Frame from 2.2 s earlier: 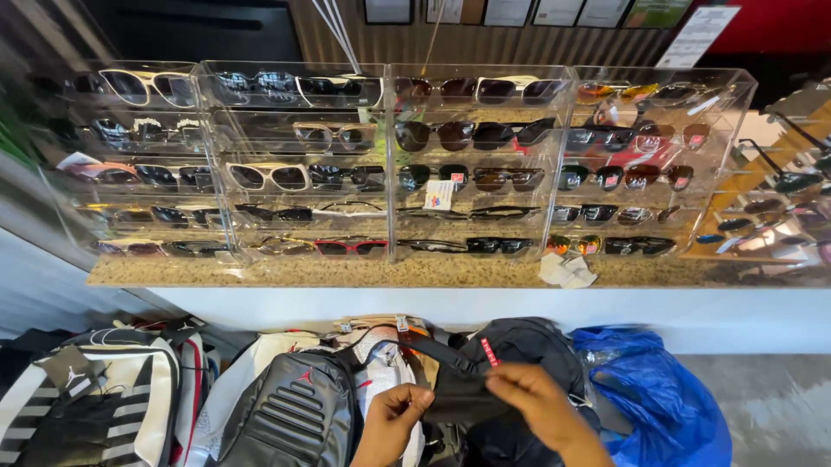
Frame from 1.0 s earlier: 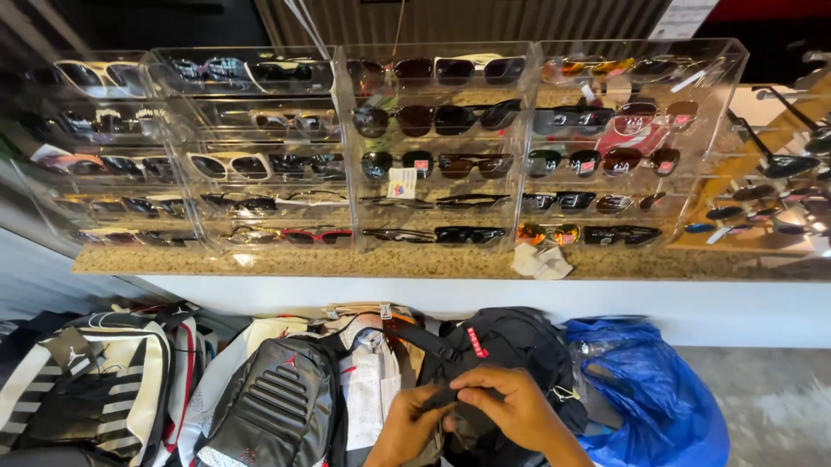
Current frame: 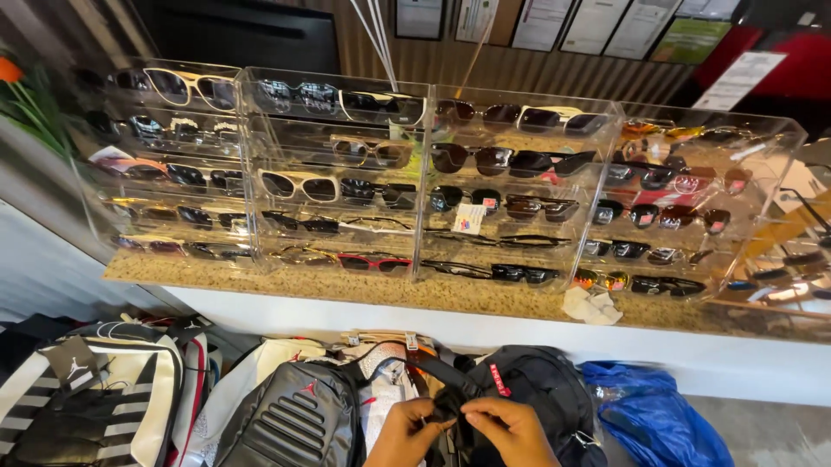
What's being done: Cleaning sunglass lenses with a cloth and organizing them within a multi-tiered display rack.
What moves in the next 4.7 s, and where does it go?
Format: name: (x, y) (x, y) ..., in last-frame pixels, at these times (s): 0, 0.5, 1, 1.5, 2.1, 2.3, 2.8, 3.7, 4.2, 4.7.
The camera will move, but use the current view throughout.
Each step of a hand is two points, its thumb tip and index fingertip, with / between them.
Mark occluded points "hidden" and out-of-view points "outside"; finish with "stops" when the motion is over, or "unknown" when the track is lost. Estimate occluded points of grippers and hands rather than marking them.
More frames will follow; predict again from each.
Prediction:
black cleaning cloth: (448, 410) (468, 380) (649, 335) (523, 344) hidden hidden hidden hidden hidden hidden
dark green round sunglasses with red sticker: (465, 200) (465, 200) (465, 200) (465, 200) (465, 200) (465, 200) (440, 198) (440, 196) (444, 201) (459, 186)
left hand: (446, 421)/(449, 426) (451, 379)/(460, 367) (462, 360)/(464, 342) (464, 391)/(464, 372) (411, 404)/(413, 388) (409, 407)/(411, 392) (406, 412)/(408, 395) (410, 411)/(412, 397) (413, 413)/(414, 397) (420, 357)/(424, 339)
right hand: (476, 417)/(469, 408) (488, 385)/(481, 372) (674, 341)/(675, 326) (524, 299)/(503, 303) (462, 196)/(462, 191) (456, 196)/(461, 189) (461, 193)/(457, 190) (460, 191)/(464, 188) (460, 200)/(460, 196) (468, 194)/(469, 191)

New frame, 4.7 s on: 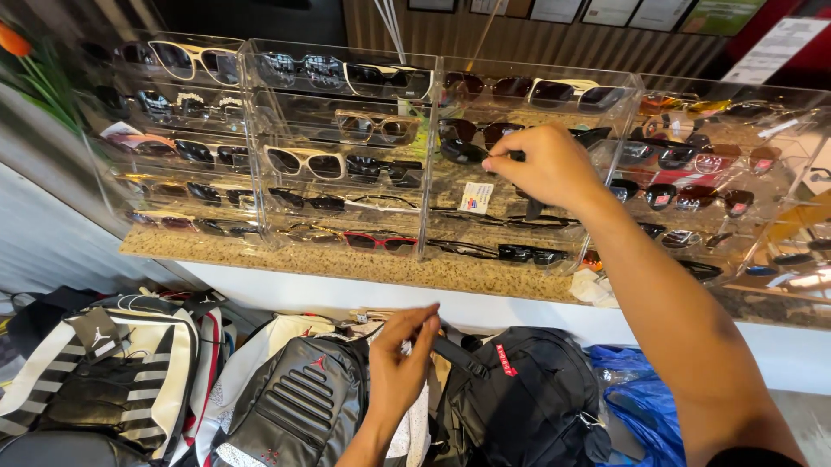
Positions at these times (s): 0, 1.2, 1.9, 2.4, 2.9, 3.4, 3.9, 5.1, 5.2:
dark green round sunglasses with red sticker: (483, 154) (505, 393) (519, 390) (509, 401) (498, 413) stops
brown-lens sunglasses: (562, 185) (562, 185) (562, 185) (562, 185) (560, 206) (575, 193) (575, 378) (536, 406) (538, 405)
left hand: (437, 325)/(441, 308) (511, 398)/(504, 396) (517, 408)/(512, 397) (522, 377)/(521, 368) (506, 347)/(508, 332) (499, 354)/(499, 338) (506, 392)/(502, 393) (505, 419)/(504, 404) (499, 420)/(497, 406)
right hand: (490, 166)/(492, 164) (518, 394)/(514, 398) (533, 397)/(531, 392) (580, 295)/(579, 291) (570, 204)/(568, 211) (585, 196)/(581, 194) (578, 388)/(578, 388) (541, 412)/(545, 401) (545, 410)/(548, 405)

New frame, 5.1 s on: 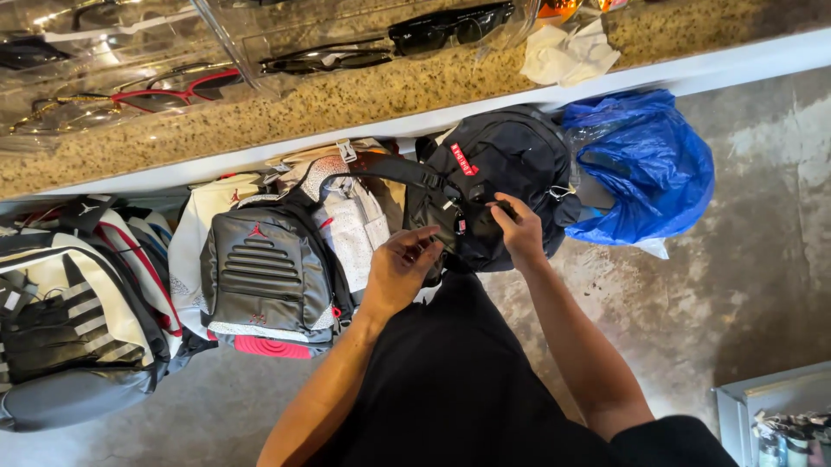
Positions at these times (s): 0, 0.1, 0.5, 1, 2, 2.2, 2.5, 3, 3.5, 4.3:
brown-lens sunglasses: (483, 209) (488, 203) (504, 200) hidden hidden hidden hidden hidden hidden hidden
crumpled white tissue: (569, 53) (569, 53) (569, 53) (544, 55) (536, 147) (517, 114) outside outside outside outside
white paper tag: outside outside outside outside outside (332, 1) outside outside stops
left hand: (441, 246)/(439, 228) (435, 247)/(432, 232) (418, 253)/(415, 240) (349, 124)/(343, 99) outside (314, 29)/outside (330, 9)/(324, 0) outside stops
right hand: (494, 208)/(498, 194) (501, 202)/(504, 194) (506, 186)/(518, 180) (531, 83)/(556, 59) (552, 165)/(557, 155) (540, 122)/(537, 107) outside outside outside outside

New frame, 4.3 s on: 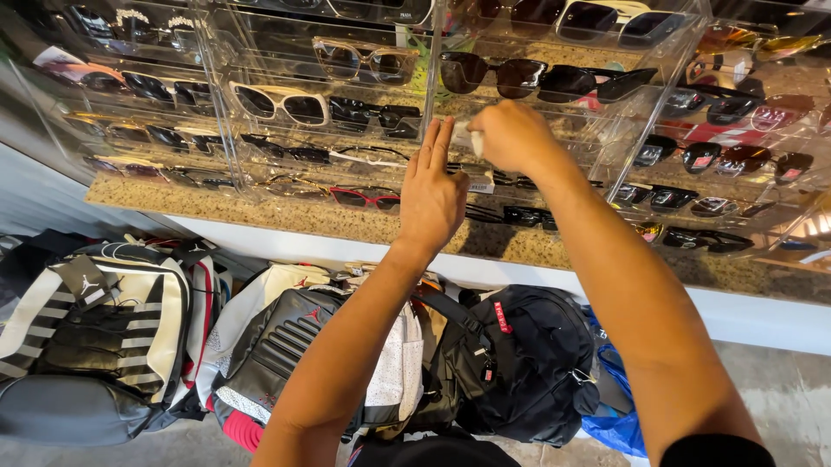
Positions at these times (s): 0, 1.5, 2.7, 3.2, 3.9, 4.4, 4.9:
crumpled white tissue: (470, 137) (445, 105) (459, 122) (571, 142) (543, 129) (592, 156) (589, 158)
right hand: (488, 144)/(480, 142) (455, 101)/(450, 87) (474, 124)/(467, 124) (594, 130)/(598, 145) (556, 145)/(551, 141) (606, 173)/(616, 166) (606, 163)/(598, 158)

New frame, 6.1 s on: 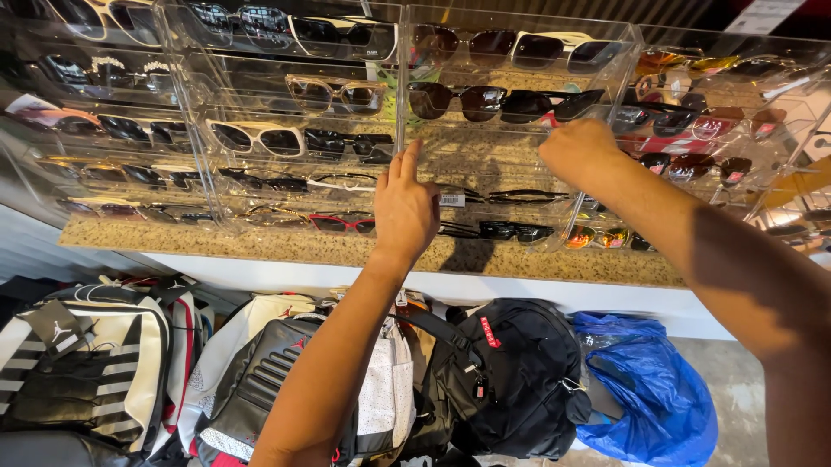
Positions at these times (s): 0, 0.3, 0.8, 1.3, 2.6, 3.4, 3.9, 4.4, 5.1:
crumpled white tissue: hidden hidden (535, 156) (526, 154) (482, 153) (420, 151) (419, 160) (425, 165) (517, 176)
white paper tag: (452, 198) (451, 198) (450, 199) (448, 196) (448, 203) hidden hidden (441, 212) (449, 212)
left hand: (438, 197)/(435, 191) (438, 196)/(433, 188) (437, 196)/(434, 191) (434, 196)/(432, 192) (436, 198)/(429, 192) (427, 198)/(396, 119) (428, 202)/(398, 120) (431, 207)/(416, 138) (435, 206)/(421, 141)
right hand: (566, 155)/(566, 161) (558, 144)/(560, 155) (546, 180)/(553, 175) (546, 161)/(549, 159) (502, 161)/(503, 144) (425, 169)/(415, 159) (427, 165)/(433, 183) (438, 168)/(431, 169) (528, 177)/(533, 178)

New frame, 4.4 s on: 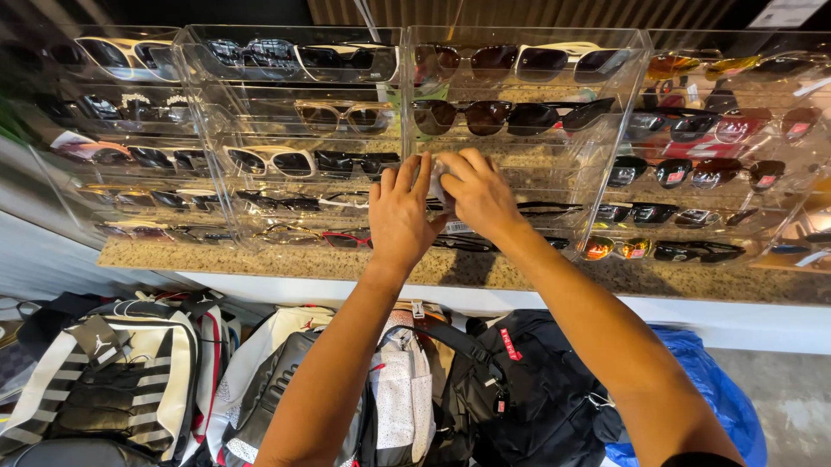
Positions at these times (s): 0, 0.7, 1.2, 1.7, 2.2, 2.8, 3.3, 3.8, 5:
crumpled white tissue: (439, 179) (532, 188) (555, 189) (568, 181) (571, 185) (537, 165) (468, 156) (431, 148) (502, 337)
white paper tag: (454, 224) (462, 224) (462, 207) hidden hidden hidden hidden hidden (467, 186)
left hand: (445, 219)/(428, 153) (448, 219)/(433, 156) (471, 202)/(455, 161) (483, 208)/(481, 178) (485, 215)/(481, 179) (490, 222)/(480, 180) (491, 227)/(479, 183) (488, 235)/(473, 197) (495, 335)/(499, 324)
right hand: (451, 181)/(445, 183) (543, 188)/(548, 190) (567, 190)/(563, 182) (591, 178)/(575, 176) (591, 183)/(586, 176) (558, 161)/(564, 162) (481, 163)/(491, 164) (442, 156)/(452, 152) (508, 360)/(507, 340)

